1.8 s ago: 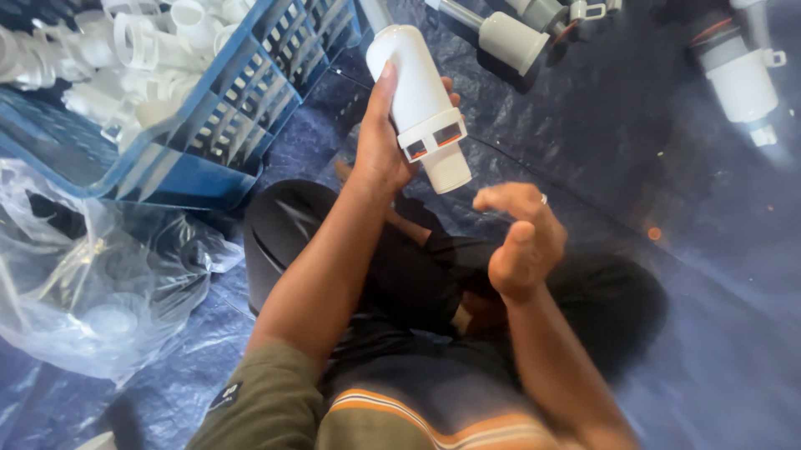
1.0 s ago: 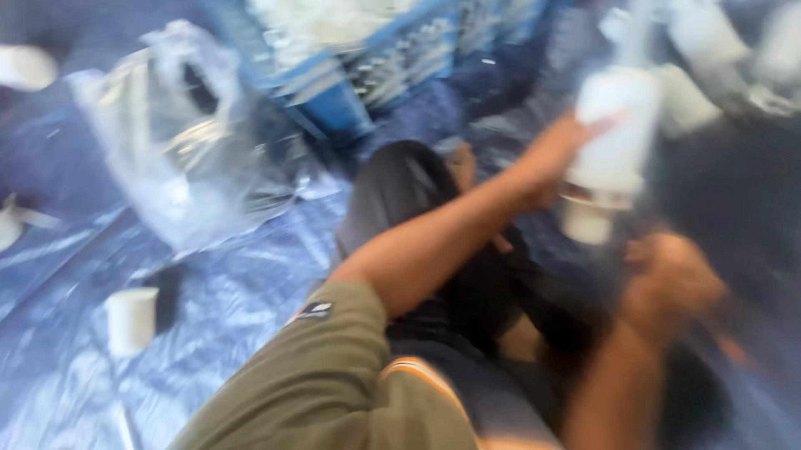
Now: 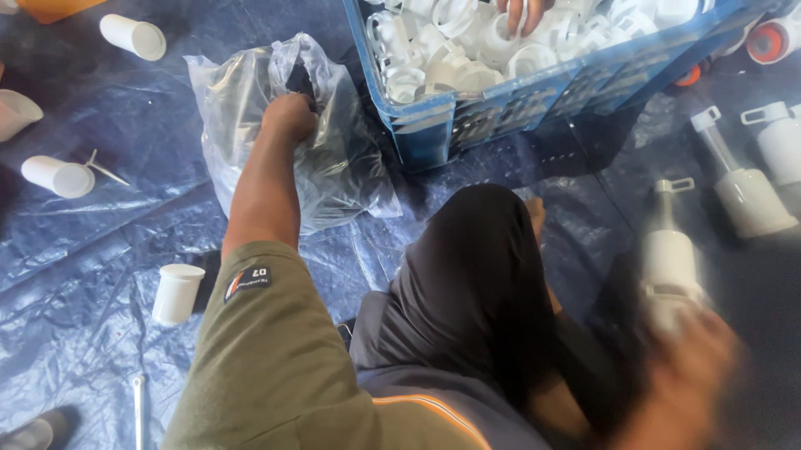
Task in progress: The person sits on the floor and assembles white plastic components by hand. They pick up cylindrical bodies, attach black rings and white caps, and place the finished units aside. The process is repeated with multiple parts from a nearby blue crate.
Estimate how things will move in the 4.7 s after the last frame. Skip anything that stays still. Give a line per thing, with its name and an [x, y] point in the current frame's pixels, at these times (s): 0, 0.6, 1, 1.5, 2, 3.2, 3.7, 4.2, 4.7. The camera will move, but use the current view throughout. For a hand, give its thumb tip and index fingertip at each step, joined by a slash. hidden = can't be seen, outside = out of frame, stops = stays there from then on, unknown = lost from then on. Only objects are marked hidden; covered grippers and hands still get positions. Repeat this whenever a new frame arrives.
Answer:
white plastic flush valve with slotted cap: [670, 266] [669, 271] [675, 255] [714, 282] [723, 311] [747, 312] [765, 283] [753, 284] [748, 278]
black rubber ring: hidden [305, 108] [536, 245] [691, 304] [702, 318] [768, 325] hidden hidden hidden
left hand: [312, 119]/[313, 107] [295, 90]/[285, 90] [519, 218]/[524, 216] [706, 281]/[702, 267] [721, 288]/[716, 290] [695, 345]/[752, 271] [750, 264]/[778, 260] [737, 266]/[767, 263] [727, 255]/[746, 253]
right hand: [682, 314]/[725, 318] [682, 314]/[708, 308] [685, 298]/[700, 290] [701, 323]/[712, 297] [738, 334]/[721, 331] [799, 327]/outside [738, 282]/[783, 263] [721, 283]/[776, 261] [725, 293]/[766, 260]

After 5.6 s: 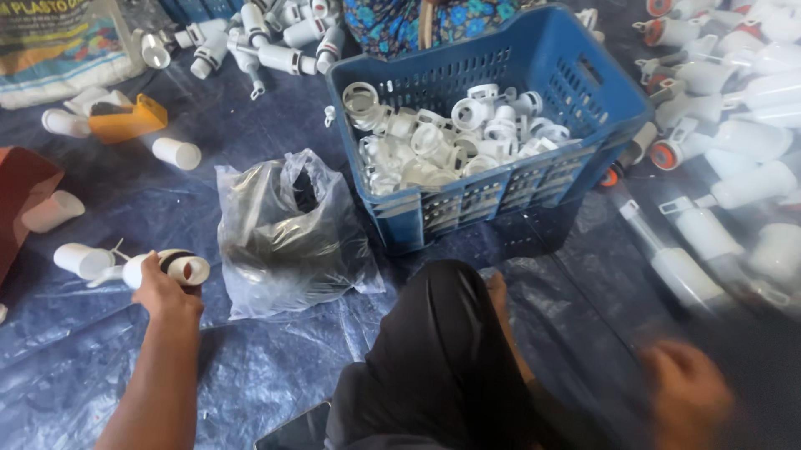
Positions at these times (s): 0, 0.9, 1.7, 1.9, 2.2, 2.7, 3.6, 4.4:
white and grey cylindrical valve body: [683, 276] [683, 276] [662, 260] [650, 272] [592, 288] [626, 309] [659, 345] [730, 361]
left hand: [151, 254]/[153, 264] [433, 135]/[431, 120] [583, 318]/[575, 301] [601, 294]/[583, 272] [602, 213]/[572, 201] [589, 233]/[588, 243] [411, 180]/[407, 164] [638, 396]/[643, 383]
right hand: [660, 356]/[662, 352] [615, 363]/[617, 353] [651, 300]/[696, 270] [628, 301]/[676, 291] [600, 339]/[612, 318] [646, 357]/[665, 346] [650, 384]/[675, 383] [670, 366]/[662, 348]

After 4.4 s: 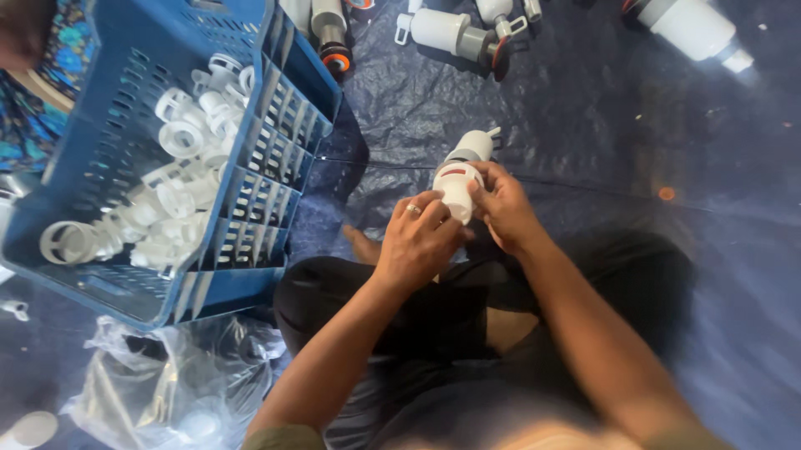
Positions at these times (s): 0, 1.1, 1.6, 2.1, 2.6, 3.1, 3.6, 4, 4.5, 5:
white and grey cylindrical valve body: [472, 151] [442, 111] [432, 149] [426, 156] [415, 159] [411, 162] [395, 173] [401, 173] stops
white slotted plastic cap: [457, 190] [452, 222] [456, 221] [464, 218] [457, 225] [462, 210] [451, 232] [456, 222] [467, 200] [460, 209]
left hand: [460, 234]/[452, 224] [436, 222]/[441, 188] [440, 213]/[445, 189] [452, 211]/[451, 192] [451, 207]/[447, 197] [446, 204]/[438, 192] [447, 214]/[446, 202] [448, 209]/[440, 195] [447, 208]/[441, 184] [449, 198]/[443, 188]
right hand: [470, 179]/[462, 167] [465, 227]/[465, 190] [469, 212]/[464, 189] [475, 202]/[467, 191] [461, 203]/[458, 194] [473, 197]/[471, 185] [448, 218]/[454, 197] [459, 203]/[463, 193] [478, 188]/[469, 176] [477, 198]/[476, 180]

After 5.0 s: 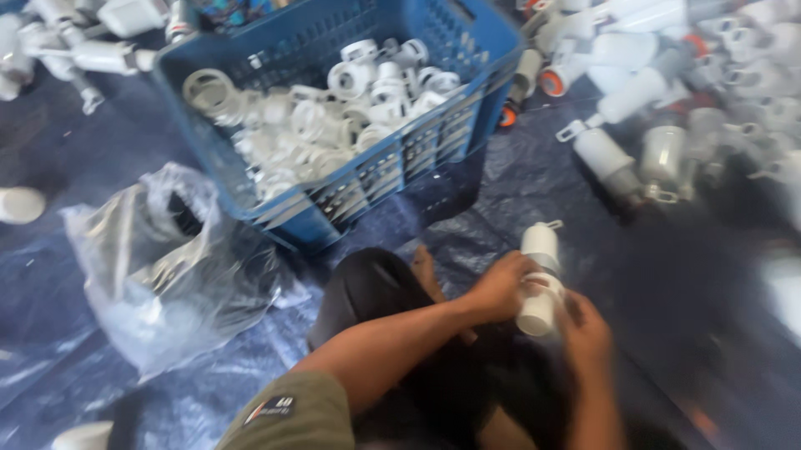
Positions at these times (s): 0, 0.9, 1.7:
white slotted plastic cap: [538, 304] [560, 309] [540, 313]
left hand: [539, 290]/[537, 278] [194, 216]/[204, 228] [207, 226]/[196, 226]
right hand: [560, 306]/[565, 291] [542, 292]/[532, 287] [564, 295]/[550, 291]

